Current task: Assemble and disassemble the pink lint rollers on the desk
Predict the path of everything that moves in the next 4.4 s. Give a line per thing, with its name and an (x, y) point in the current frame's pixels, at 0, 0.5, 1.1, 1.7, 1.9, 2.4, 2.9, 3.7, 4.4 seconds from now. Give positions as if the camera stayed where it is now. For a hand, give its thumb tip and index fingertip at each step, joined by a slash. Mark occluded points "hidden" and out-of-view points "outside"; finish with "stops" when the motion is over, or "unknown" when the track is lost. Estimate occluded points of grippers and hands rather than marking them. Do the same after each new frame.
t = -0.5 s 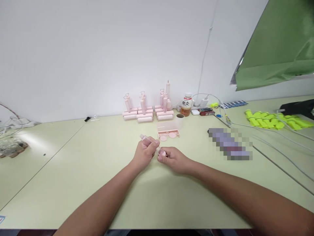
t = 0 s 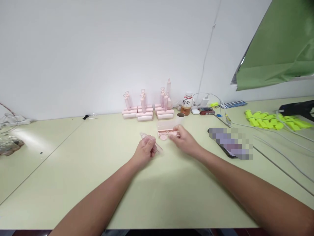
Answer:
translucent pink handle tube: (151, 143) (162, 149) (181, 127) (183, 124) (181, 123) stops
pink heart-shaped handle cap: (174, 134) (188, 129) hidden hidden hidden (188, 129) (187, 128) (185, 129) (182, 128)
pink roller bracket: (130, 112) (130, 112) (130, 112) (130, 112) (130, 112) (130, 112) (130, 112) (130, 112) (142, 122)
translucent pink handle tube: (127, 104) (127, 104) (127, 104) (127, 104) (127, 104) (127, 104) (127, 104) (127, 102) (125, 115)
pink heart-shaped handle cap: (125, 96) (125, 96) (125, 96) (125, 96) (125, 96) (125, 96) (125, 96) (125, 96) (112, 111)
white adhesive roll: (130, 116) (130, 116) (130, 116) (130, 116) (130, 116) (130, 116) (130, 116) (139, 120) (150, 124)
left hand: (155, 136)/(154, 146) (167, 158)/(159, 158) (169, 158)/(167, 153) (167, 158)/(167, 155) (166, 155)/(166, 152) (163, 141)/(162, 135) (164, 137)/(161, 135) (138, 110)/(137, 107) (139, 120)/(140, 123)
right hand: (170, 136)/(171, 134) (187, 131)/(187, 130) (177, 131)/(181, 133) (182, 126)/(184, 129) (180, 125)/(182, 127) (186, 133)/(186, 129) (185, 133)/(187, 128) (186, 132)/(190, 133) (149, 136)/(151, 124)

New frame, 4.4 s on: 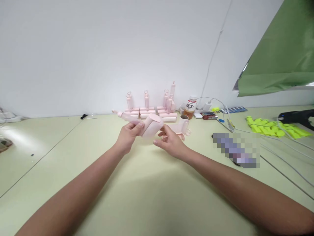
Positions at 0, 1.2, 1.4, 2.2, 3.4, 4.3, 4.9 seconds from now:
pink roller bracket: (147, 125) (123, 137) (124, 138) (153, 154) (150, 168) (149, 175) (149, 175)
translucent pink handle tube: (130, 117) (108, 133) (109, 134) hidden (134, 179) (146, 200) (146, 200)
pink heart-shaped handle cap: (116, 113) (91, 130) (93, 130) hidden (118, 194) outside outside
white adhesive roll: (154, 127) (134, 137) (135, 139) (162, 153) (155, 152) (160, 148) (159, 149)
clear pink roller cover: (155, 129) (147, 131) (148, 132) (151, 133) stops
round pink end cap: hidden hidden hidden hidden hidden (149, 145) (146, 151)
left hand: (144, 123)/(144, 125) (124, 132)/(124, 137) (126, 133)/(126, 137) (151, 162)/(148, 163) (151, 157)/(146, 148) (149, 153)/(150, 139) (148, 154)/(147, 151)
right hand: (154, 140)/(155, 127) (153, 137)/(151, 131) (153, 137)/(151, 132) (153, 163)/(154, 157) (149, 159)/(151, 158) (156, 158)/(154, 145) (159, 151)/(159, 145)

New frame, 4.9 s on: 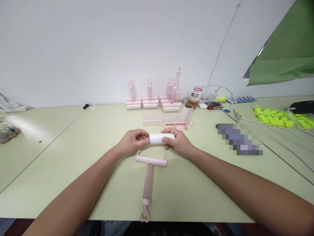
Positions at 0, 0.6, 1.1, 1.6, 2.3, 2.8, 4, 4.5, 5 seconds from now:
pink roller bracket: (152, 161) (152, 161) (152, 161) (152, 161) (152, 161) (152, 161) (152, 161) (152, 161) (143, 146)
translucent pink handle tube: (148, 184) (148, 184) (148, 184) (148, 184) (148, 184) (148, 184) (148, 184) (148, 184) (160, 153)
pink heart-shaped handle cap: (145, 214) (145, 214) (145, 214) (145, 214) (145, 214) (145, 214) (145, 214) (145, 214) (175, 164)
white adhesive roll: (161, 138) (161, 136) (156, 136) (154, 137) (145, 126) (134, 117) (136, 115) stops
round pink end cap: hidden hidden (166, 140) (164, 141) (163, 140) (161, 142) (159, 133) stops
left hand: (150, 142)/(149, 139) (145, 138)/(144, 138) (147, 133)/(146, 133) (147, 132)/(146, 136) (135, 123)/(133, 126) (131, 113)/(132, 114) (159, 140)/(155, 143) (155, 145)/(155, 144) (150, 142)/(143, 147)
right hand: (161, 139)/(161, 134) (162, 135)/(161, 132) (164, 137)/(159, 131) (163, 141)/(158, 134) (163, 145)/(156, 132) (161, 143)/(157, 139) (166, 138)/(162, 136) (165, 138)/(161, 136) (157, 146)/(154, 142)

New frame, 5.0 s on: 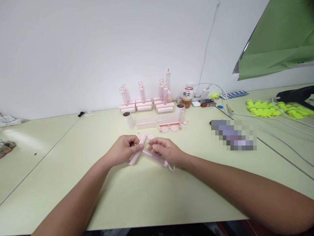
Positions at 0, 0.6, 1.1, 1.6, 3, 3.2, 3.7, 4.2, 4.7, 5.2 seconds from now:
pink roller bracket: (138, 149) (144, 166) (144, 166) (142, 129) (151, 132) (151, 131) (149, 130) (150, 130) (151, 130) (147, 131)
translucent pink handle tube: (154, 156) (158, 166) (157, 163) (146, 156) (143, 149) (144, 148) (143, 152) (145, 150) (146, 148) (142, 146)
left hand: (144, 146)/(138, 151) (145, 158)/(143, 160) (151, 162)/(148, 161) (138, 131)/(136, 135) (145, 131)/(143, 135) (144, 131)/(142, 134) (142, 134)/(143, 131) (143, 135)/(143, 134) (143, 133)/(145, 133) (147, 149)/(149, 147)
right hand: (152, 148)/(149, 145) (156, 175)/(157, 173) (153, 172)/(152, 169) (145, 162)/(148, 159) (142, 152)/(143, 149) (143, 152)/(144, 149) (143, 157)/(144, 150) (144, 155)/(146, 150) (144, 153)/(148, 150) (143, 155)/(140, 150)

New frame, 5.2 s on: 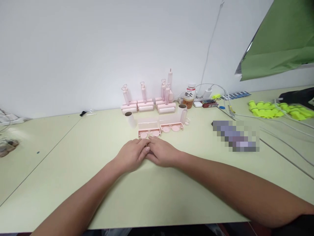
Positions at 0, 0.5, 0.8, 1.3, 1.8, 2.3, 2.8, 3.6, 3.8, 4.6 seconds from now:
translucent pink handle tube: (144, 145) (139, 142) (138, 140) (133, 143) (131, 144) (123, 125) (129, 121) (134, 121) stops
pink heart-shaped handle cap: hidden (152, 148) (149, 150) (147, 153) (144, 159) (143, 154) (143, 154) (142, 148) (131, 140) (129, 126)
left hand: (149, 148)/(151, 146) (131, 131)/(133, 138) (147, 143)/(146, 146) (147, 145)/(144, 149) (137, 136)/(137, 147) (130, 126)/(125, 131) (134, 124)/(131, 125) (145, 152)/(144, 153) (134, 142)/(132, 144) (131, 131)/(129, 126)
right hand: (145, 155)/(141, 150) (144, 151)/(148, 151) (143, 156)/(148, 152) (142, 163)/(148, 158) (143, 167)/(146, 166) (142, 159)/(140, 159) (142, 159)/(139, 159) (142, 151)/(146, 154) (142, 152)/(142, 151) (142, 155)/(142, 154)

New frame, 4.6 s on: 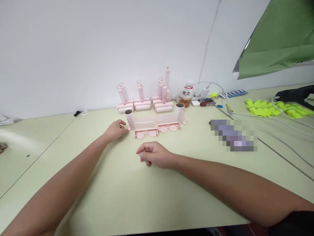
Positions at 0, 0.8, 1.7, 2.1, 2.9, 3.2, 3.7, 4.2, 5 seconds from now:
pink lint roller: (142, 100) (141, 100) (158, 98) (143, 151) (124, 142) (126, 139) (128, 131) (124, 130) (129, 138)
clear pink roller cover: hidden hidden (167, 104) (156, 159) (169, 135) (165, 137) (177, 132) (177, 134) (174, 133)
left hand: (128, 131)/(126, 126) (140, 87)/(137, 83) (123, 66)/(121, 67) (149, 148)/(142, 145) (127, 133)/(123, 141) (127, 130)/(128, 137) (131, 123)/(135, 126) (125, 123)/(125, 128) (128, 128)/(132, 135)
right hand: (139, 157)/(138, 156) (137, 158)/(134, 158) (163, 114)/(148, 121) (150, 161)/(142, 147) (174, 140)/(168, 128) (164, 141)/(160, 133) (156, 141)/(158, 141) (151, 141)/(155, 143) (145, 154)/(141, 136)

